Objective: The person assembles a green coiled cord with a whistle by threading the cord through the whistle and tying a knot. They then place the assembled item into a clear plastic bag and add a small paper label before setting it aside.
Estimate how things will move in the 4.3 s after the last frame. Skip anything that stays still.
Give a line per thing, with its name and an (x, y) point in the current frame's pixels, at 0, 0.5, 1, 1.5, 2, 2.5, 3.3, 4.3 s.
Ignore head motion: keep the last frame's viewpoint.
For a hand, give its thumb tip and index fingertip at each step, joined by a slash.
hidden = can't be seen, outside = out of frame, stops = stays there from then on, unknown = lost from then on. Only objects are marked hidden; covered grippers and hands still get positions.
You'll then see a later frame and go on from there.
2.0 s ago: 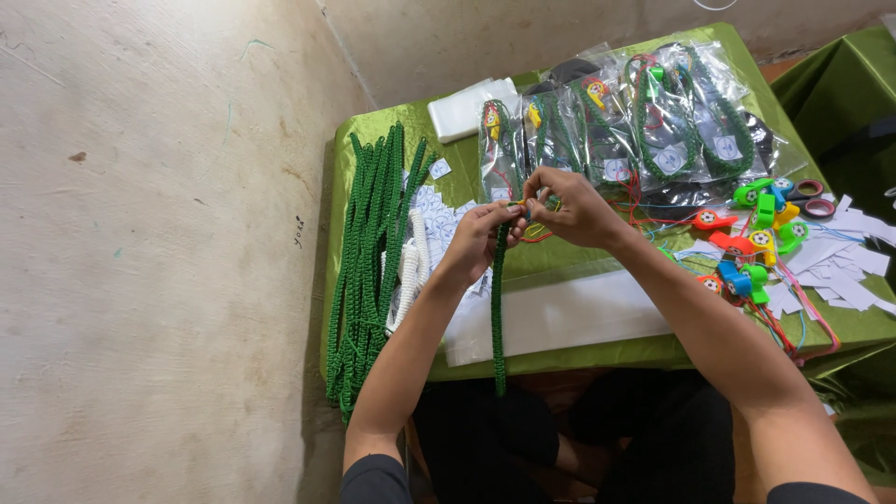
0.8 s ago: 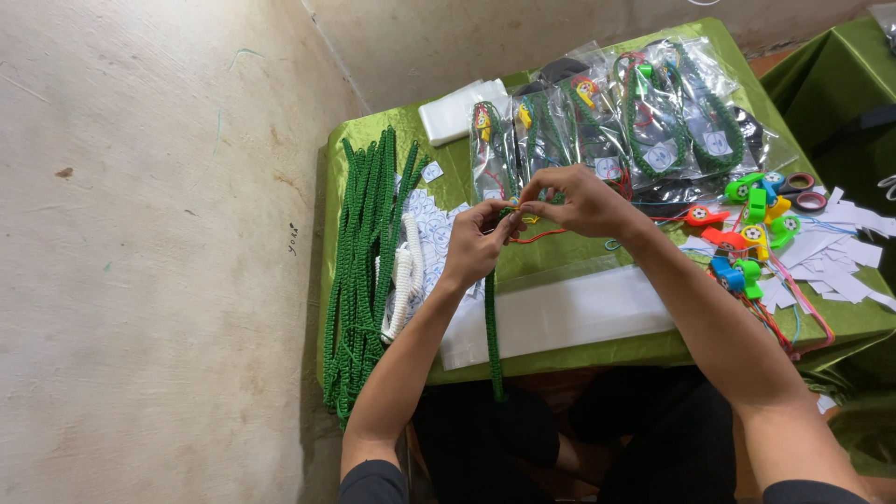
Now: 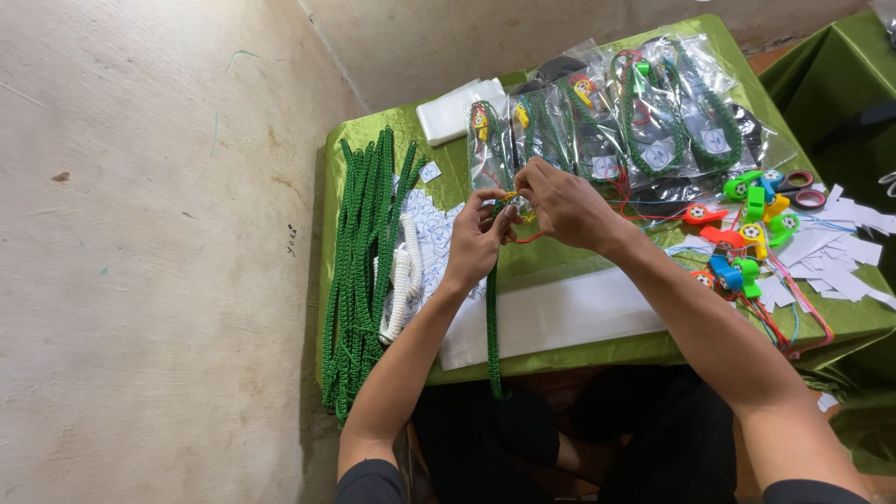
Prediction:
green braided cord: (491, 291) (490, 294) (488, 295) (486, 295) (488, 295) (491, 295) (489, 273) (420, 230)
blue whistle with yellow string: (521, 207) (519, 204) (527, 214) (527, 216) (522, 221) (528, 220) (574, 149) (553, 179)
left hand: (514, 209)/(509, 197) (515, 207)/(497, 191) (517, 212)/(515, 207) (522, 220)/(520, 209) (530, 226)/(526, 214) (530, 229)/(527, 211) (516, 222)/(517, 223) (387, 182)/(409, 183)
right hand: (521, 190)/(528, 195) (522, 187)/(525, 192) (528, 182)/(527, 186) (524, 186)/(519, 188) (521, 192)/(516, 196) (536, 178)/(529, 186) (628, 104)/(625, 105) (558, 144)/(549, 148)

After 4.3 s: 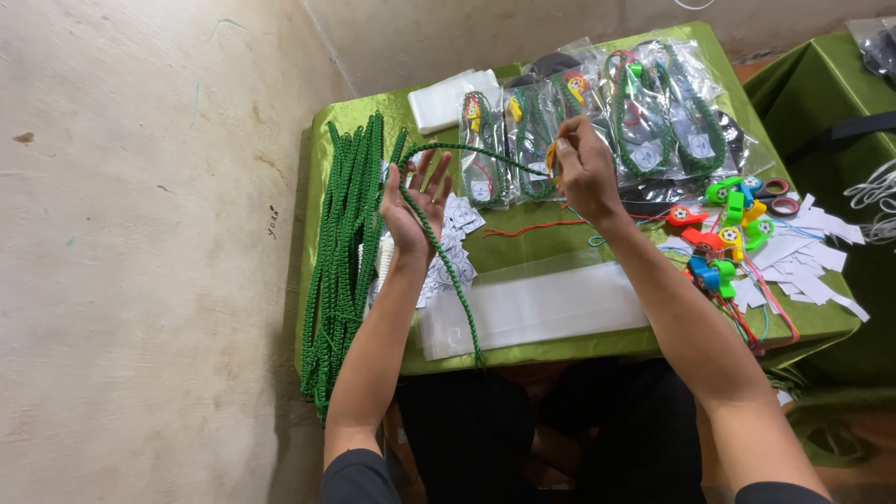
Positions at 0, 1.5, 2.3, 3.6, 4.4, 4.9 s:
green braided cord: (420, 217) (439, 237) (459, 219) stops
blue whistle with yellow string: (557, 174) (553, 280) (569, 250) hidden hidden (562, 216)
left hand: (390, 166)/(411, 169) (359, 180)/(394, 173) (408, 160)/(402, 166) (359, 178)/(393, 182) (363, 187)/(397, 198) (368, 186)/(401, 200)
right hand: (565, 138)/(556, 141) (490, 268)/(469, 276) (508, 230)/(490, 226) (530, 222)/(505, 216) (492, 238)/(492, 224) (487, 236)/(478, 230)

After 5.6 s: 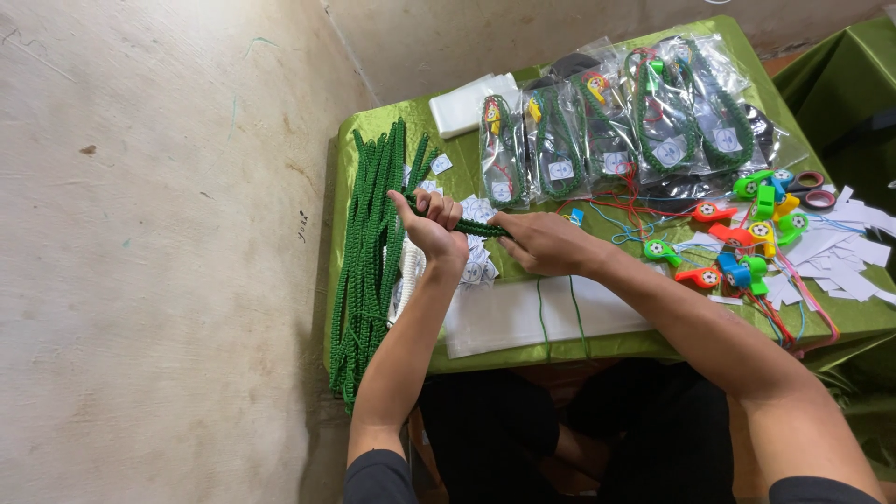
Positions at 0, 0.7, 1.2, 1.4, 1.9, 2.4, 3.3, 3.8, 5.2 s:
green braided cord: (473, 227) (555, 135) (576, 120) (585, 114) (607, 115) (588, 144) (603, 140) (603, 139) (583, 174)
blue whistle with yellow string: (575, 217) hidden hidden hidden (708, 177) (701, 185) (701, 183) (701, 184) (677, 189)
long clear plastic bag: (557, 300) (557, 300) (559, 300) (546, 289) (485, 279) (487, 277) (484, 277) (484, 276) (492, 290)
left hand: (385, 190)/(420, 208) (560, 278)/(556, 241) (555, 285)/(551, 272) (534, 259)/(528, 256) (518, 208)/(515, 216) (516, 204)/(519, 194) (516, 199)/(511, 199) (516, 199)/(512, 197) (533, 232)/(530, 222)
right hand: (505, 237)/(493, 227) (566, 151)/(571, 143) (585, 131)/(584, 126) (591, 124)/(586, 96) (611, 126)/(605, 108) (580, 146)/(574, 139) (575, 142)/(563, 137) (576, 142)/(566, 138) (545, 201)/(537, 196)

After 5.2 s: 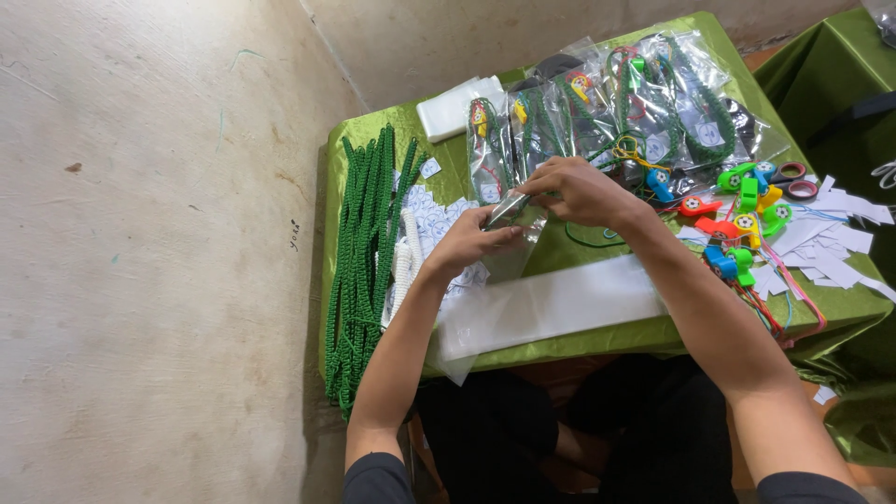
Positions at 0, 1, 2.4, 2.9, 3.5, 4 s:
green braided cord: (567, 174) (538, 201) (506, 285) (510, 289) stops
long clear plastic bag: (483, 291) (483, 290) (505, 294) stops
left hand: (521, 233)/(518, 222) (521, 239)/(524, 227) (529, 223)/(528, 203) (525, 236)/(530, 198) (532, 249)/(541, 209) (524, 242)/(531, 200)
right hand: (531, 202)/(523, 196) (563, 191)/(550, 185) (528, 187)/(525, 204) (568, 198)/(538, 173) (556, 159)/(547, 142) (558, 178)/(552, 166)

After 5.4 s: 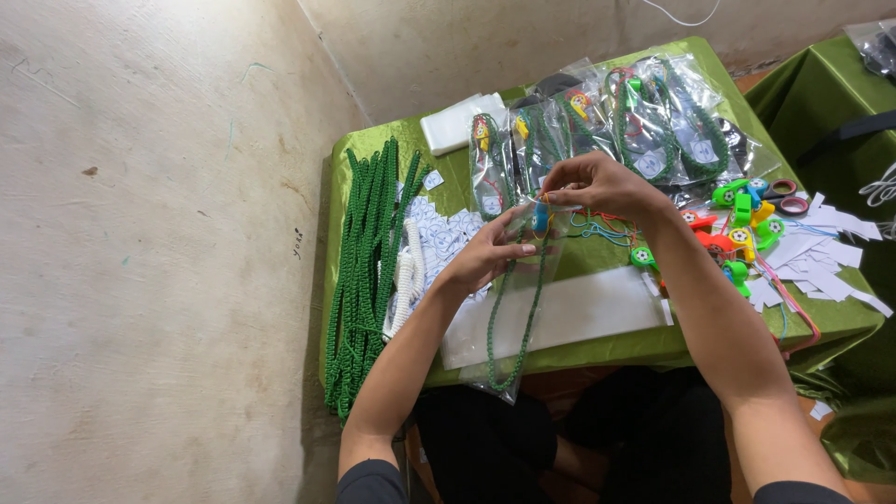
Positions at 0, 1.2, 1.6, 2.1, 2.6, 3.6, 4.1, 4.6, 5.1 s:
blue whistle with yellow string: (540, 218) (532, 243) (532, 249) (527, 258) (535, 248) (531, 249) (537, 253) stops
left hand: (534, 250)/(536, 204) (525, 252)/(533, 199) (527, 258)/(533, 199) (523, 258)/(529, 202) (531, 249)/(532, 207) (533, 265)/(551, 227) (537, 270)/(556, 230) stops
right hand: (548, 203)/(544, 197) (540, 179)/(525, 221) (540, 177)/(525, 222) (530, 192)/(529, 233) (541, 184)/(531, 206) (597, 135)/(591, 128) (595, 127)/(596, 119) (584, 160)/(573, 169) (561, 183)/(551, 176)

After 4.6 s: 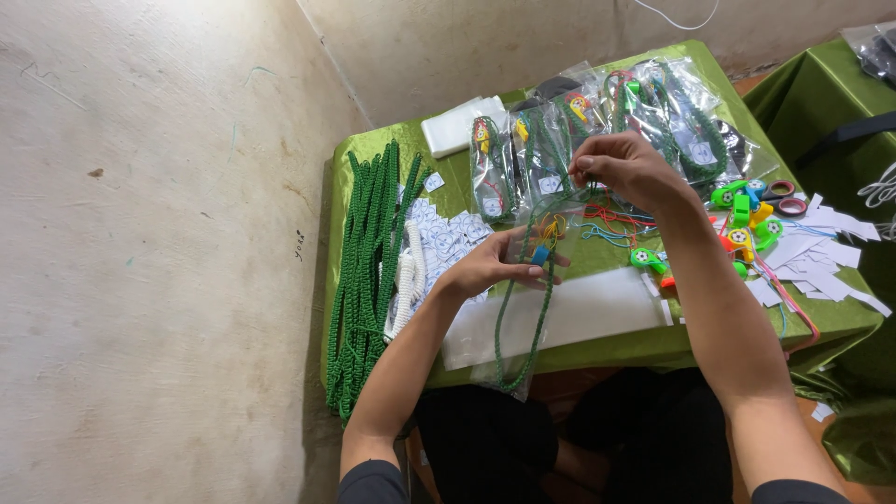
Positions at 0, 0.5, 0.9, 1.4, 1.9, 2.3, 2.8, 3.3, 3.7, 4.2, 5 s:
green braided cord: (524, 297) (523, 300) (523, 299) (526, 299) (526, 297) (526, 297) (527, 296) (531, 295) (530, 295) (529, 288) (538, 275)
long clear plastic bag: (522, 301) (522, 301) (522, 301) (524, 300) (526, 299) (526, 299) (526, 298) (530, 298) (529, 297) (528, 289) (538, 278)
left hand: (539, 274)/(557, 231) (538, 275)/(557, 230) (537, 276)/(556, 231) (538, 274)/(554, 229) (540, 274)/(553, 222) (541, 275)/(553, 222) (541, 279)/(552, 220) (545, 276)/(554, 207) (545, 271)/(548, 198) (541, 273)/(541, 193) (550, 271)/(516, 177)
right hand: (585, 162)/(573, 171) (562, 185)/(552, 178) (551, 192)/(546, 187) (571, 174)/(564, 168) (573, 170)/(564, 166) (568, 163)/(564, 157) (565, 166)/(560, 163) (560, 186)/(546, 187) (569, 173)/(537, 164) (556, 183)/(547, 166) (564, 211)/(543, 174)

